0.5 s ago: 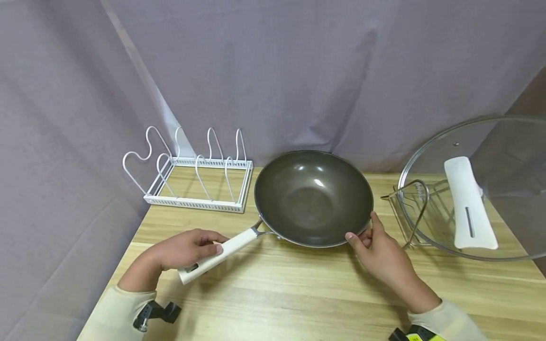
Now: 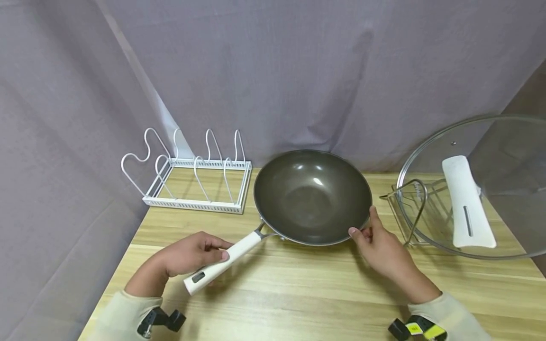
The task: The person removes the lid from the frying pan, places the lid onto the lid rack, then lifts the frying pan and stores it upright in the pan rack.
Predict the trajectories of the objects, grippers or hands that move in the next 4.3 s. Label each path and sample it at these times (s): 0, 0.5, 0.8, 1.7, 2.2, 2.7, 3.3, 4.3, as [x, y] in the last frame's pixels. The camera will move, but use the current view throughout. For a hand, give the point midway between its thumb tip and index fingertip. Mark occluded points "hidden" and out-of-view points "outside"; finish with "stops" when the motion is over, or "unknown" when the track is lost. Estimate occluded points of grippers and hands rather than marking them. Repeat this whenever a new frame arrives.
left hand: [242, 254] [249, 256] [253, 257] [268, 265] [274, 267] [279, 269] [291, 272] [317, 280]
right hand: [370, 215] [373, 208] [374, 205] [376, 198] [376, 199] [368, 211] [372, 207] [373, 200]

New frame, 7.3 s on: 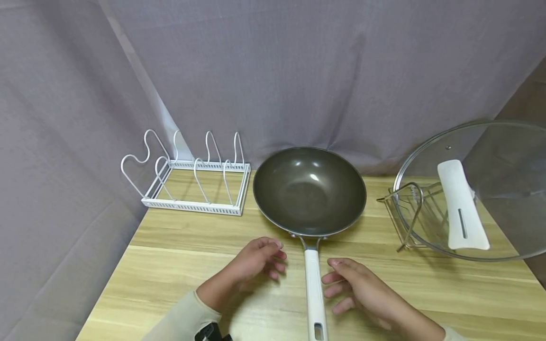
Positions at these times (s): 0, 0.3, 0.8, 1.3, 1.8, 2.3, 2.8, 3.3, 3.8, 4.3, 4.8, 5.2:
left hand: [292, 245] [302, 250] [315, 255] [321, 256] stops
right hand: [339, 262] [326, 274] [315, 291] [309, 299] [306, 299] [305, 295] [304, 299] stops

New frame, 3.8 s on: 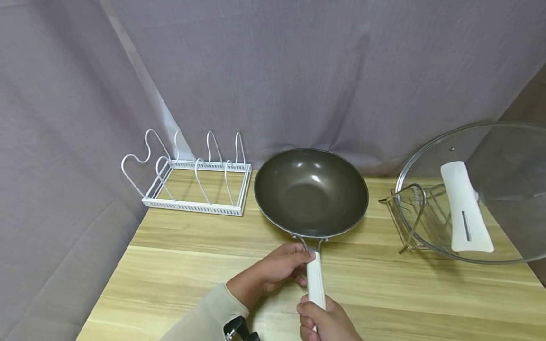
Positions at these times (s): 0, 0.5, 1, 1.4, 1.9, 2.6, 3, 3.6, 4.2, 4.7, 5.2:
white frying pan with dark interior: [311, 199] [312, 199] [312, 197] [311, 195] [311, 193] [309, 190] [308, 188] [305, 185] [303, 183] [302, 182] [301, 178]
left hand: [323, 260] [323, 259] [323, 257] [323, 256] [324, 254] [325, 251] [325, 249] [324, 247] [324, 246] [323, 245] [323, 242]
right hand: [307, 305] [308, 305] [308, 305] [308, 304] [309, 303] [310, 304] [311, 303] [312, 303] [314, 302] [316, 301] [320, 300]

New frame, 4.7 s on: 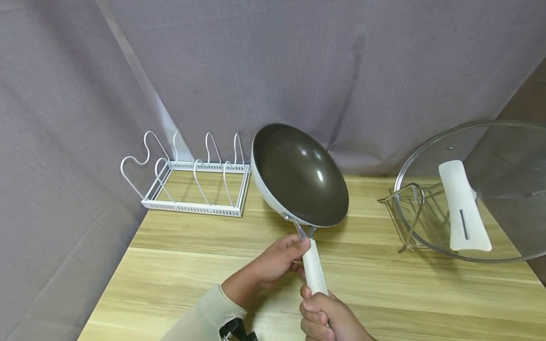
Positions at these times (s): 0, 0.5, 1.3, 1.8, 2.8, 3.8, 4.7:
white frying pan with dark interior: [300, 182] [299, 178] [295, 174] stops
right hand: [314, 301] [319, 300] [321, 297] [322, 296] [324, 294] [305, 292] [306, 296]

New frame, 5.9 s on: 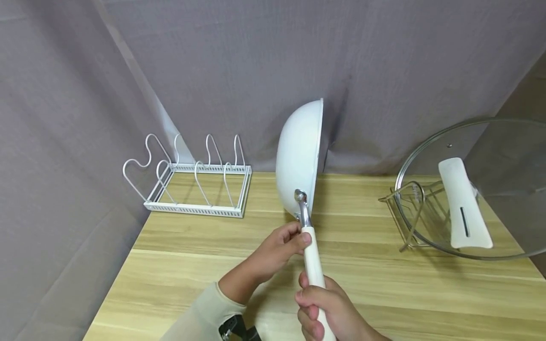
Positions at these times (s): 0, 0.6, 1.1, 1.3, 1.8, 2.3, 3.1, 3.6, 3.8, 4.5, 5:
white frying pan with dark interior: [299, 168] [299, 167] [298, 165] [298, 165] [295, 162] [294, 161] [289, 158] [287, 156] [286, 155] stops
left hand: [321, 237] [322, 236] [321, 236] [320, 236] [319, 234] [318, 233] [314, 231] [312, 231] [311, 230] [309, 229] [307, 227]
right hand: [310, 294] [310, 293] [310, 293] [309, 292] [308, 290] [307, 289] [302, 287] [302, 286] [301, 286] [300, 283] [297, 281]

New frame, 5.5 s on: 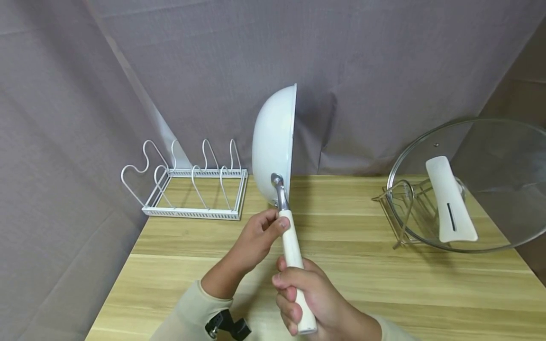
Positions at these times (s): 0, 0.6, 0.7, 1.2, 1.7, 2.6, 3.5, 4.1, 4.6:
white frying pan with dark interior: [274, 152] [270, 150] [269, 150] [266, 148] [265, 145] [262, 142] [259, 138] [259, 137] [257, 134]
left hand: [298, 224] [296, 224] [296, 223] [293, 221] [291, 219] [288, 215] [284, 212] stops
right hand: [288, 275] [287, 275] [287, 275] [284, 274] [280, 272] [277, 269] [273, 266] [272, 265] [269, 263]

